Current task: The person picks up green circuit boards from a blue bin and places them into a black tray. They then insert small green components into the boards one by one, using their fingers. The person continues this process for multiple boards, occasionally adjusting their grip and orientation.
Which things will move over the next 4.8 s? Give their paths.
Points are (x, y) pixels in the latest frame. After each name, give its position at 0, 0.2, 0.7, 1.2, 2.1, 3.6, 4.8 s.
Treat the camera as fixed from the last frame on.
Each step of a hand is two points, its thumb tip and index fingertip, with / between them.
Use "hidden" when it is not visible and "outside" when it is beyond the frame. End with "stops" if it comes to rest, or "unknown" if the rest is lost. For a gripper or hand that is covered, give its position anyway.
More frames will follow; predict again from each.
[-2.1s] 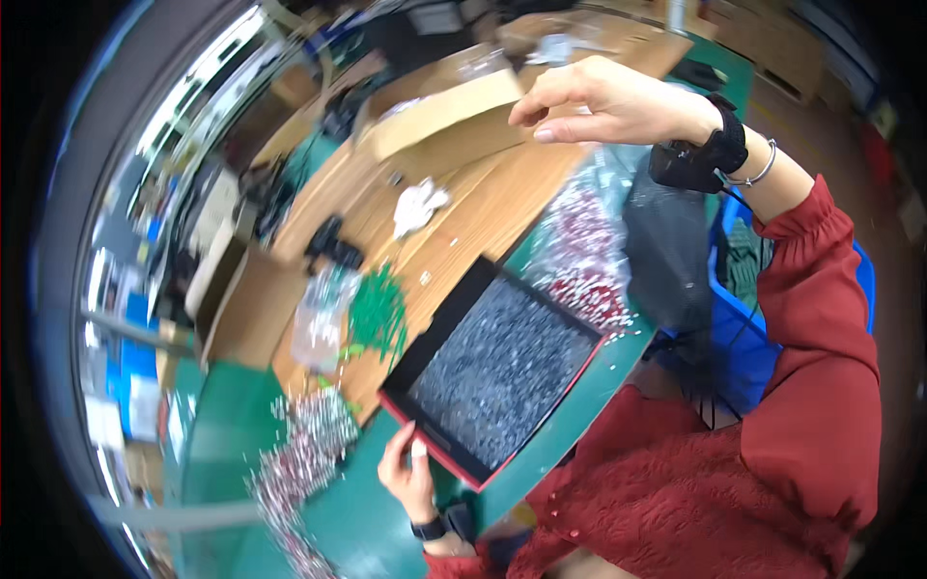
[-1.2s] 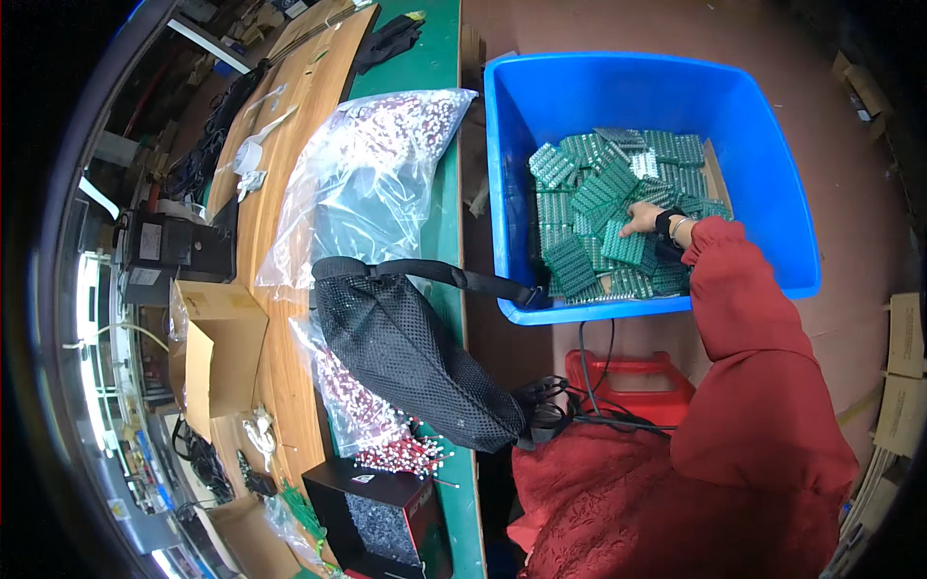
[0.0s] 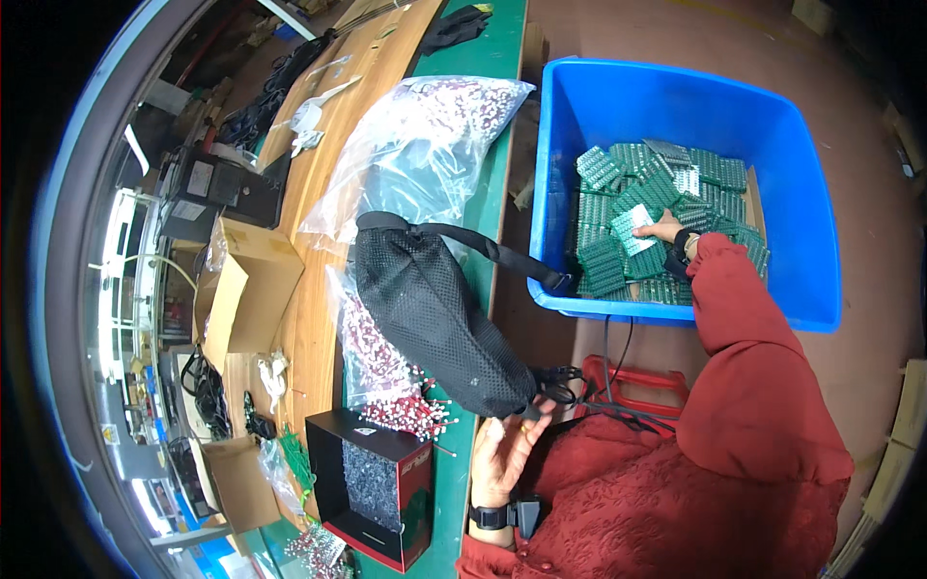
stack of green circuit boards: (634, 232) (632, 234) (629, 240) (635, 227) (631, 116) (395, 480) (395, 480)
left hand: (493, 423)/(517, 393) (488, 391)/(500, 387) (479, 382)/(490, 378) (506, 456)/(511, 437) (506, 517)/(506, 490) (373, 522)/(352, 494) outside
right hand: (631, 232)/(669, 208) (629, 240)/(661, 214) (622, 258)/(647, 208) (631, 243)/(654, 192) (665, 88)/(599, 97) (383, 413)/(364, 399) (404, 393)/(376, 394)

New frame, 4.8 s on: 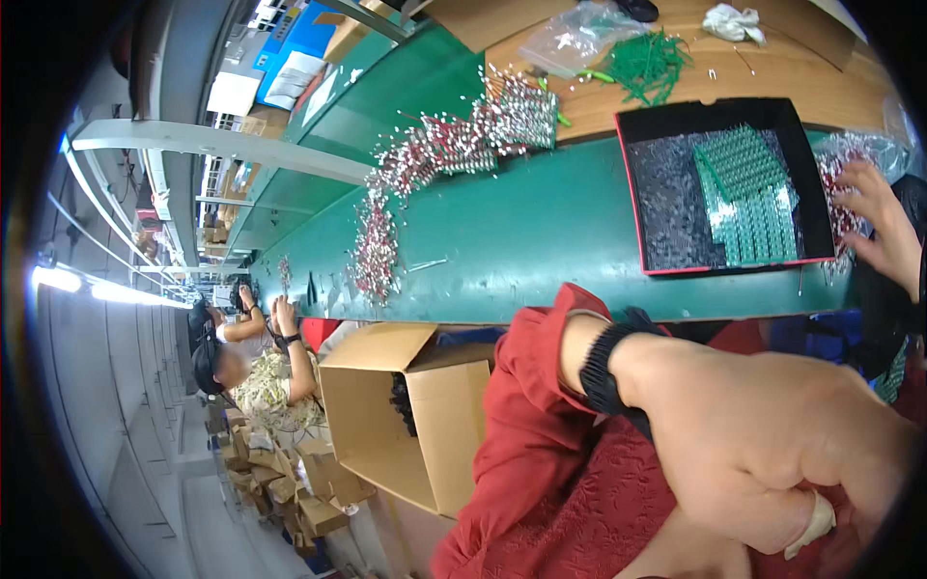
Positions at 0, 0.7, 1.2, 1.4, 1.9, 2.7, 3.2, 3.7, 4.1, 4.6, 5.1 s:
green circuit board: (740, 162) (740, 162) (727, 169) (720, 171) (728, 130) (707, 142) (706, 164) (714, 139) (697, 152) (713, 143) (717, 132)
black mesh bag: (901, 275) (912, 234) (919, 225) stops
left hand: (801, 511)/(809, 531) (788, 450)/(817, 450) (689, 140)/(695, 119) (683, 119)/(694, 134) (676, 172)/(683, 167) (662, 133)/(666, 140) (670, 144)/(662, 154) (659, 145)/(660, 164) (665, 138)/(655, 151) (688, 155)/(674, 163) (672, 149)/(666, 152)
right hand: (852, 235)/(844, 200) (869, 332)/(875, 321) (748, 213)/(707, 134) (744, 217)/(704, 137) (726, 144)/(709, 122) (731, 123)/(677, 102) (728, 169)/(675, 112) (730, 124)/(681, 92) (721, 163)/(669, 98) (742, 129)/(687, 84) (750, 116)/(693, 80)

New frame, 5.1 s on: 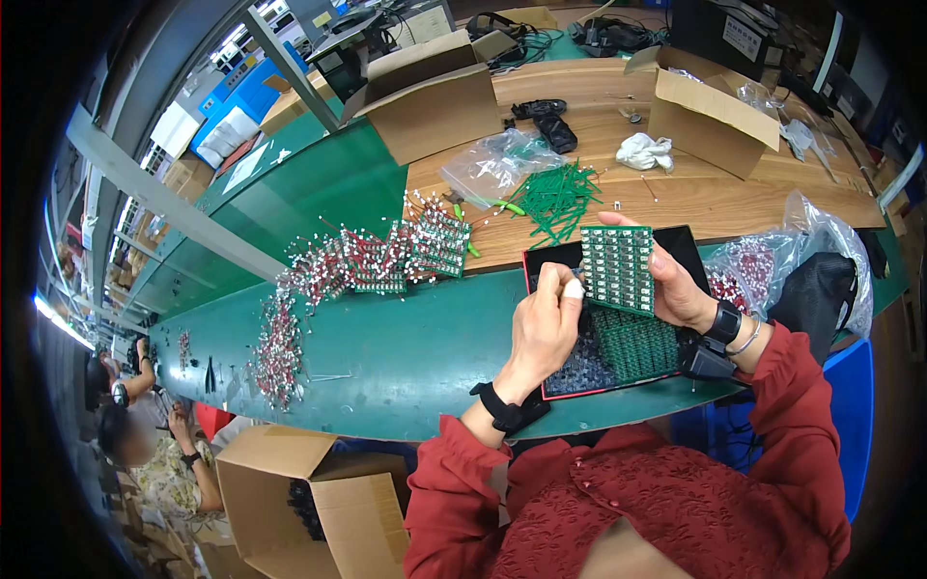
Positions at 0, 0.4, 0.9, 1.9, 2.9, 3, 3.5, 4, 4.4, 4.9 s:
green circuit board: (617, 268) (615, 269) (618, 261) (597, 296) (593, 305) (592, 299) (595, 286) (599, 286) (600, 284) (603, 273)
left hand: (573, 283)/(567, 286) (572, 285)/(563, 284) (572, 290)/(567, 286) (572, 290)/(569, 287) (575, 286)/(570, 283) (571, 283)/(567, 286) (577, 285)/(569, 287) (592, 294)/(581, 289) (589, 295)/(579, 293) (595, 300)/(587, 299)
right hand: (650, 257)/(600, 219) (649, 261)/(598, 217) (651, 245)/(600, 212) (617, 306)/(578, 241) (599, 323)/(571, 250) (599, 312)/(574, 245) (610, 296)/(580, 238) (618, 287)/(578, 241) (620, 280)/(582, 236) (623, 261)/(590, 228)

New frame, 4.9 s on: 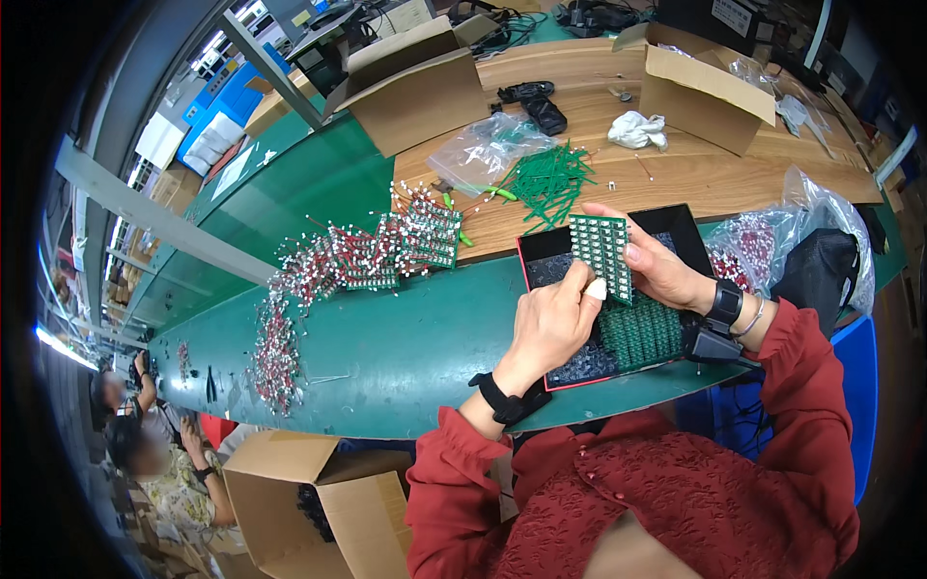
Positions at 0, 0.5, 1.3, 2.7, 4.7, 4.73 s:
green circuit board: (601, 256) (600, 257) (600, 257) (598, 278) (599, 261) (599, 261)
right hand: (621, 243)/(585, 210) (621, 251)/(584, 210) (620, 248)/(585, 210) (608, 302)/(572, 236) (616, 254)/(582, 215) (617, 255)/(582, 216)

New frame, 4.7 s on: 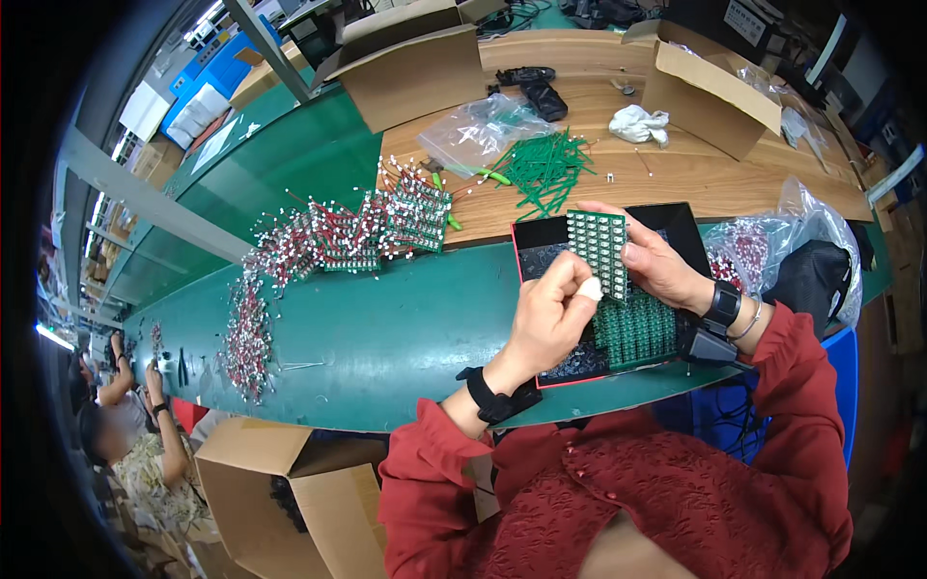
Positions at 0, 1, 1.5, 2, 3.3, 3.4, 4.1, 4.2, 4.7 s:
green circuit board: (598, 253) (574, 283) (560, 312) (563, 330) (553, 331) (554, 331) (545, 326) stops
left hand: (593, 289)/(586, 281) (584, 340)/(529, 223) (575, 360)/(508, 252) (582, 376)/(518, 268) (590, 375)/(500, 263) (590, 375)/(502, 263) (589, 372)/(476, 266) stops
right hand: (619, 249)/(581, 205) (585, 334)/(565, 212) (573, 274)/(554, 220) (566, 281)/(541, 247) (564, 281)/(539, 255) (563, 281)/(539, 257) (570, 281)/(548, 252) (568, 286)/(545, 260) (569, 291)/(546, 267)

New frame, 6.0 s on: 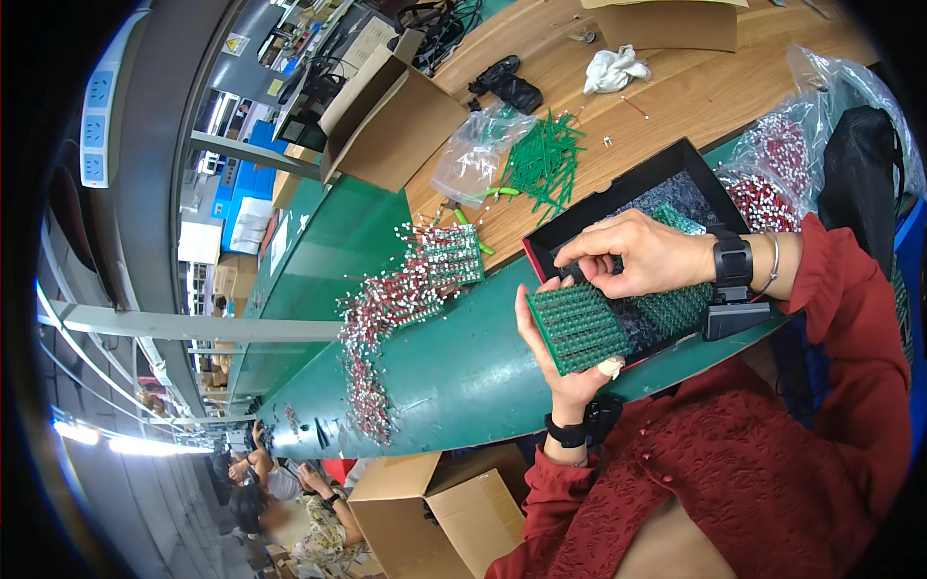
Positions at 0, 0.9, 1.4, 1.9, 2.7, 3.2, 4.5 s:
left hand: (628, 361)/(515, 288) (632, 359)/(527, 282) (632, 354)/(531, 280) (634, 354)/(532, 280) (635, 352)/(529, 282) (631, 354)/(525, 285) (603, 359)/(508, 281)
right hand: (597, 281)/(561, 266) (579, 289)/(540, 270) (571, 291)/(530, 274) (566, 294)/(521, 275) (566, 306)/(538, 295) (568, 300)/(537, 292) (574, 293)/(546, 286)

